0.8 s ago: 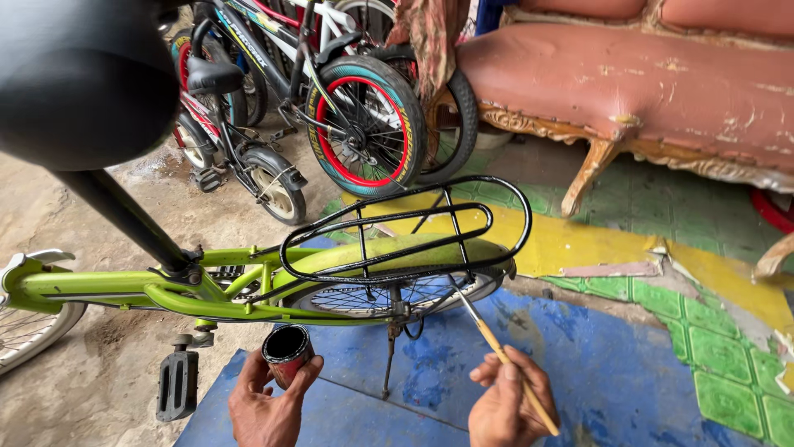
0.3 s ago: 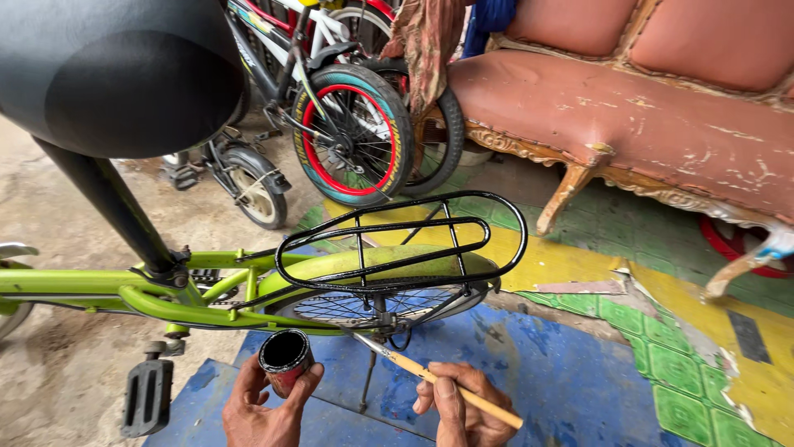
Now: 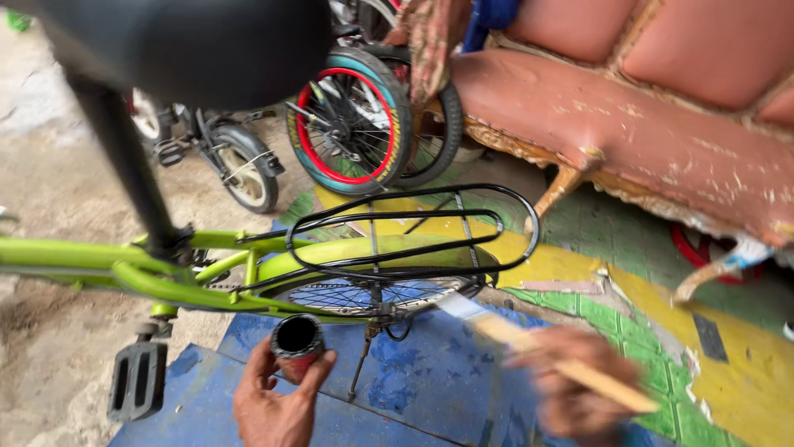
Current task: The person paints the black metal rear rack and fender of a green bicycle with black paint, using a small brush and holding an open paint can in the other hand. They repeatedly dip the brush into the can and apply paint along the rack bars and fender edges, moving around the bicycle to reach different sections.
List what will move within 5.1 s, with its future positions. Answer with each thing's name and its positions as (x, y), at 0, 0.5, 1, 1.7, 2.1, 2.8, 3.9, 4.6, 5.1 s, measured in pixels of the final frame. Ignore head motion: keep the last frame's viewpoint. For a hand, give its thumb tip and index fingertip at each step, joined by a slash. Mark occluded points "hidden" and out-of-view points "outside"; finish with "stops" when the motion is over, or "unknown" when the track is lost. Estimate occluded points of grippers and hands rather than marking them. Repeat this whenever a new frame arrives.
small open red can of black paint: (298, 345) (310, 346) (303, 350) (315, 348) (316, 348) (260, 353) (267, 351) (314, 344) (311, 346)
small wooden-handled paintbrush: (546, 353) (550, 306) (538, 324) (474, 367) (452, 372) (457, 364) (436, 409) (454, 381) (447, 380)
left hand: (329, 357)/(287, 333) (341, 355)/(301, 332) (335, 361)/(297, 338) (346, 359)/(311, 336) (348, 359)/(312, 333) (297, 362)/(268, 343) (304, 361)/(272, 339) (345, 352)/(308, 328) (341, 354)/(306, 330)
right hand: (546, 346)/(543, 332) (552, 296)/(551, 287) (536, 320)/(536, 310) (469, 371)/(467, 356) (448, 376)/(444, 359) (451, 369)/(448, 350) (421, 412)/(415, 395) (439, 382)/(437, 364) (435, 383)/(431, 364)

